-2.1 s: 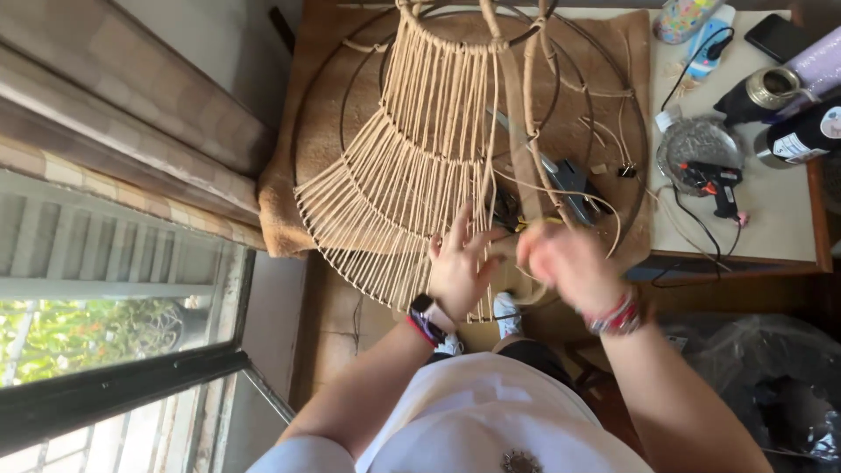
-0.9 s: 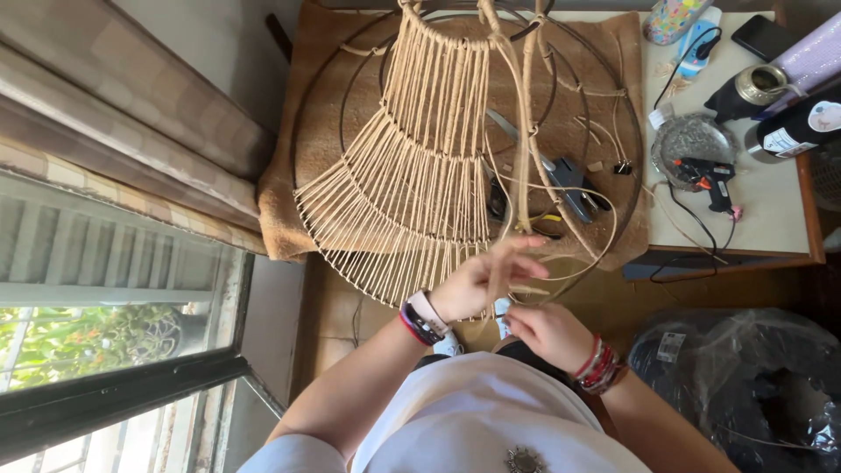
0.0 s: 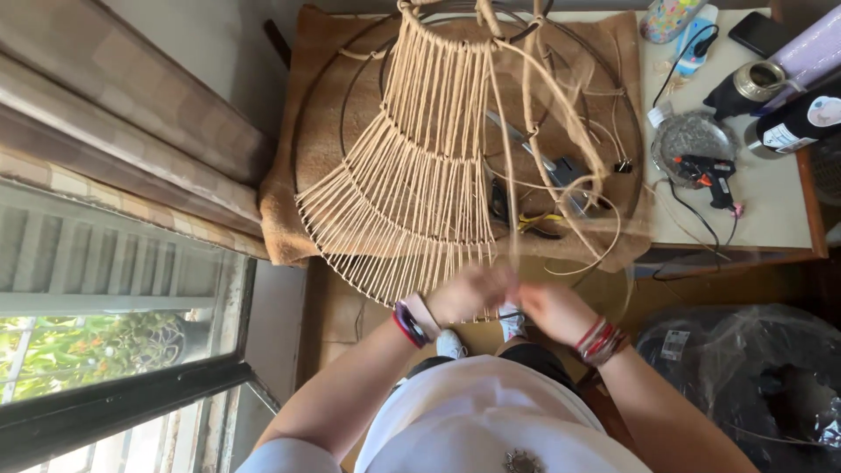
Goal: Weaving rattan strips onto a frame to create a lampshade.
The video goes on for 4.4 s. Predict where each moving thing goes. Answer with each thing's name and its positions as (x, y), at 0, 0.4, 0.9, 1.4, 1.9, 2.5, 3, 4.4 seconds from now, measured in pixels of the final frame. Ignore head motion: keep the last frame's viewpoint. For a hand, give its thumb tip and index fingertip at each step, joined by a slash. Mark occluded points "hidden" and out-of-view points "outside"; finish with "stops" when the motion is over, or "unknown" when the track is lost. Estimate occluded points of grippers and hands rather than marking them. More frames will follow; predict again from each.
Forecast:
long tan rattan cord: (513, 256) (501, 250) (489, 209) (489, 198) (535, 216) (575, 247) (570, 266) (566, 323)
left hand: (503, 270)/(509, 298) (491, 252)/(524, 237) (478, 226)/(493, 242) (474, 217)/(489, 233) (475, 219)/(483, 208) (518, 249)/(529, 247) (507, 242)/(519, 243) (479, 302)/(488, 292)
right hand: (520, 298)/(510, 297) (513, 271)/(506, 279) (541, 53)/(513, 75) (533, 145)/(535, 135) (563, 235)/(535, 227) (663, 289)/(610, 277) (620, 327)/(602, 366) (635, 295)/(653, 338)

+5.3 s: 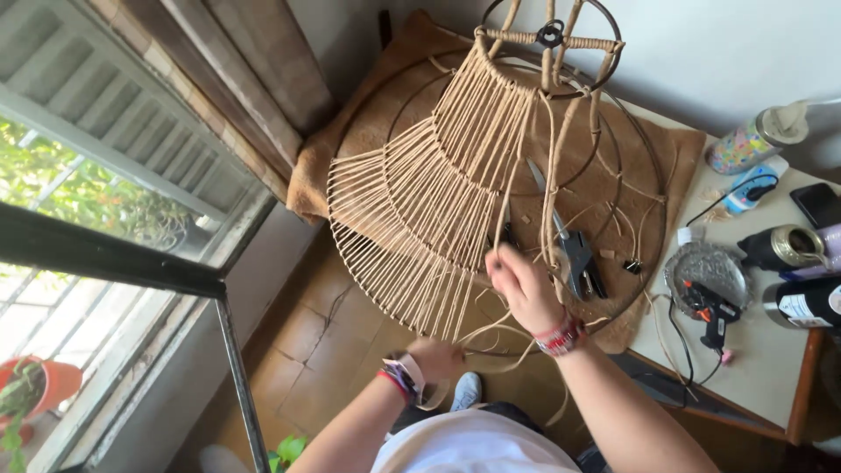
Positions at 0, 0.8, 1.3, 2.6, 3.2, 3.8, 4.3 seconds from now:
long tan rattan cord: (499, 282) (456, 302) (491, 275) (486, 308) (502, 295) (520, 171) (527, 113)
left hand: (449, 375)/(464, 355) (453, 294)/(471, 296) (452, 293)/(477, 304) (458, 317)/(461, 321) (421, 339)/(416, 341) (516, 186)/(528, 195) (516, 126)/(532, 146)
right hand: (497, 268)/(489, 278) (460, 329)/(453, 334) (469, 370)/(471, 385) (497, 317)/(466, 306) (485, 314)/(460, 303) (604, 175)/(600, 166) (545, 109)/(551, 95)

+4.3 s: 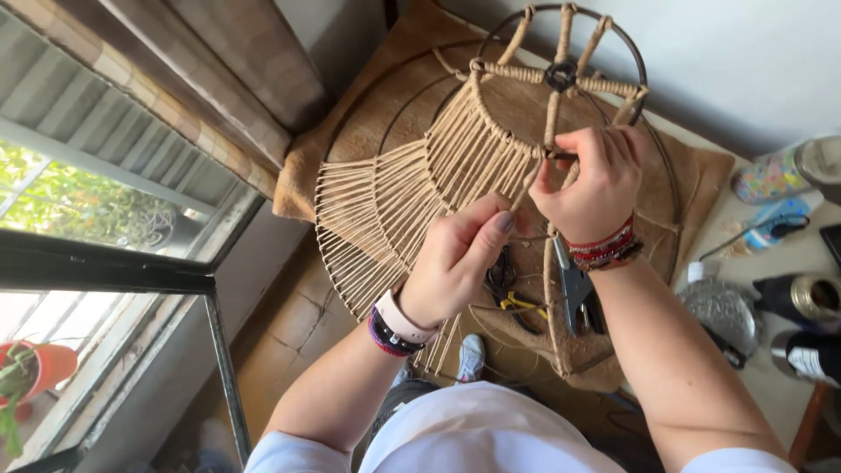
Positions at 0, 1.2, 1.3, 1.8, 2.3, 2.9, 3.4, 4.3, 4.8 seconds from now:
long tan rattan cord: (520, 197) (503, 248) (495, 236) (499, 255) (491, 254) (502, 249) (500, 245) (526, 251) (517, 320)
left hand: (506, 214)/(524, 236) (497, 256)/(511, 271) (495, 249)/(506, 269) (499, 262)/(509, 272) (488, 261)/(494, 265) (498, 249)/(517, 260) (501, 251)/(521, 268) (537, 256)/(537, 245) (497, 240)/(516, 233)
right hand: (550, 159)/(559, 144) (544, 158)/(564, 154) (547, 164)/(562, 150) (499, 241)/(498, 234) (491, 239)/(503, 233) (506, 243)/(513, 242) (498, 242)/(510, 245) (543, 205)/(538, 202) (573, 327)/(551, 313)

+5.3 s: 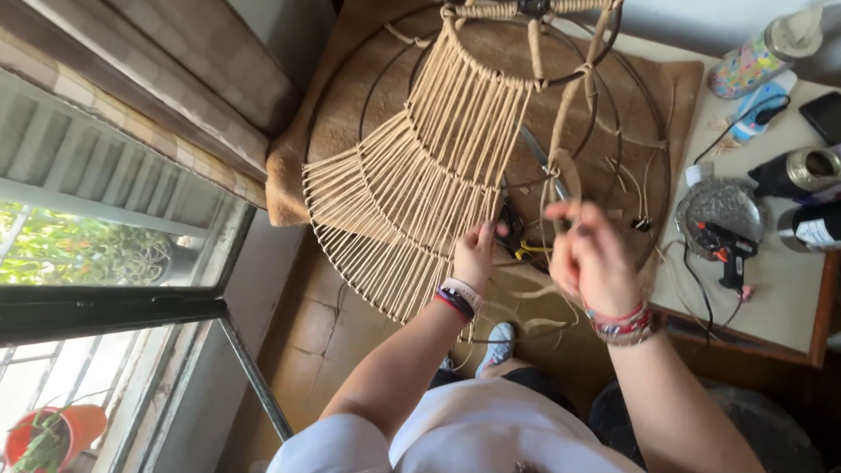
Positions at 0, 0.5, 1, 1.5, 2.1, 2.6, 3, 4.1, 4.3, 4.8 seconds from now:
long tan rattan cord: (539, 269) (520, 279) (523, 296) (518, 302) (510, 275) (507, 282) (510, 283) (536, 291) (507, 306) (515, 323)
left hand: (491, 226)/(504, 229) (509, 288)/(495, 297) (512, 301)/(494, 314) (503, 303)/(492, 317) (492, 282)/(495, 306) (499, 286)/(486, 309) (503, 288)/(489, 310) (503, 298)/(490, 303) (505, 290)/(511, 320) (494, 289)/(491, 321)
right hand: (571, 238)/(546, 223) (525, 270)/(510, 262) (524, 305)/(504, 308) (520, 300)/(511, 295) (518, 316)/(511, 313) (547, 287)/(562, 275) (542, 263)/(540, 252) (565, 245)/(558, 248) (524, 361)/(526, 373) (525, 347)/(523, 360)

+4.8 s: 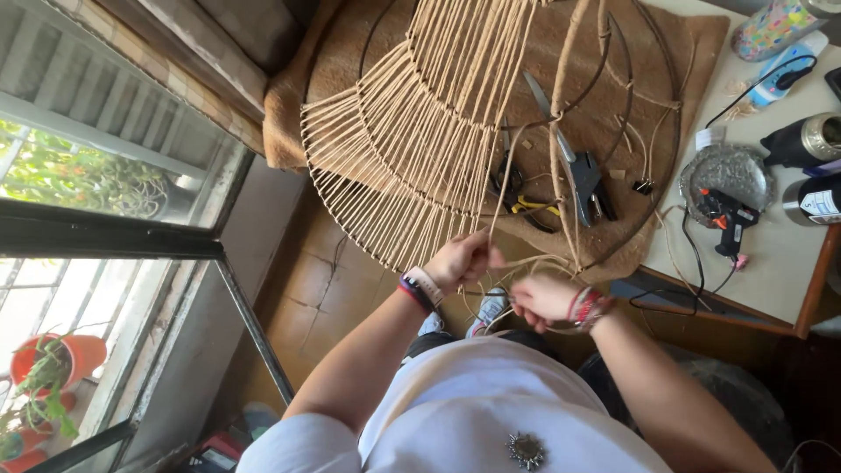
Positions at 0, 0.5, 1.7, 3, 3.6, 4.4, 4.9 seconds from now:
long tan rattan cord: (506, 264) (501, 265) (508, 238) (525, 231) (514, 237) (487, 210) (503, 228)
left hand: (487, 229)/(481, 261) (490, 233)/(485, 259) (493, 245)/(472, 258) (484, 242)/(468, 252) (490, 239)/(484, 258) (483, 231)/(489, 235) (485, 235)/(490, 228)
right hand: (514, 289)/(510, 302) (519, 264)/(518, 278) (543, 185)/(526, 173) (576, 163)/(565, 177) (556, 157)/(539, 177) (502, 170)/(502, 147) (538, 211)/(533, 186)

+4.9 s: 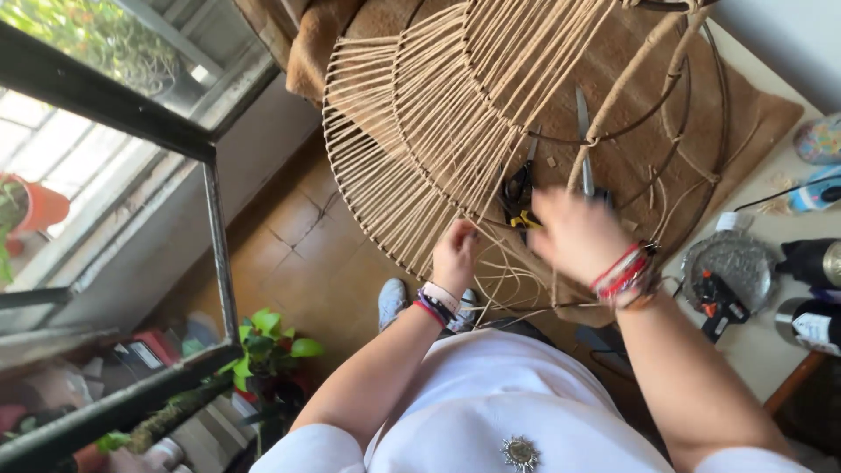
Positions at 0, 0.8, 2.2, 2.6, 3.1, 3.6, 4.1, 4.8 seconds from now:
wire lampshade frame with woven cord: (516, 116) (550, 100) (499, 113) (510, 113) (516, 122) (505, 137) stops
long tan rattan cord: (493, 239) (508, 221) (464, 220) (473, 220) (476, 220) (477, 227) (470, 230) (475, 219)
left hand: (473, 240)/(480, 234) (502, 207)/(506, 220) (447, 202)/(441, 215) (462, 208)/(455, 222) (454, 212)/(459, 213) (458, 212)/(469, 221) (458, 214)/(466, 225) (461, 212)/(469, 214)
right hand: (534, 235)/(539, 209) (561, 126)/(569, 121) (501, 127)/(507, 125) (528, 154)/(529, 137) (465, 305)/(477, 293) (477, 309)/(479, 308) (476, 333)/(478, 319) (494, 221)/(487, 215)

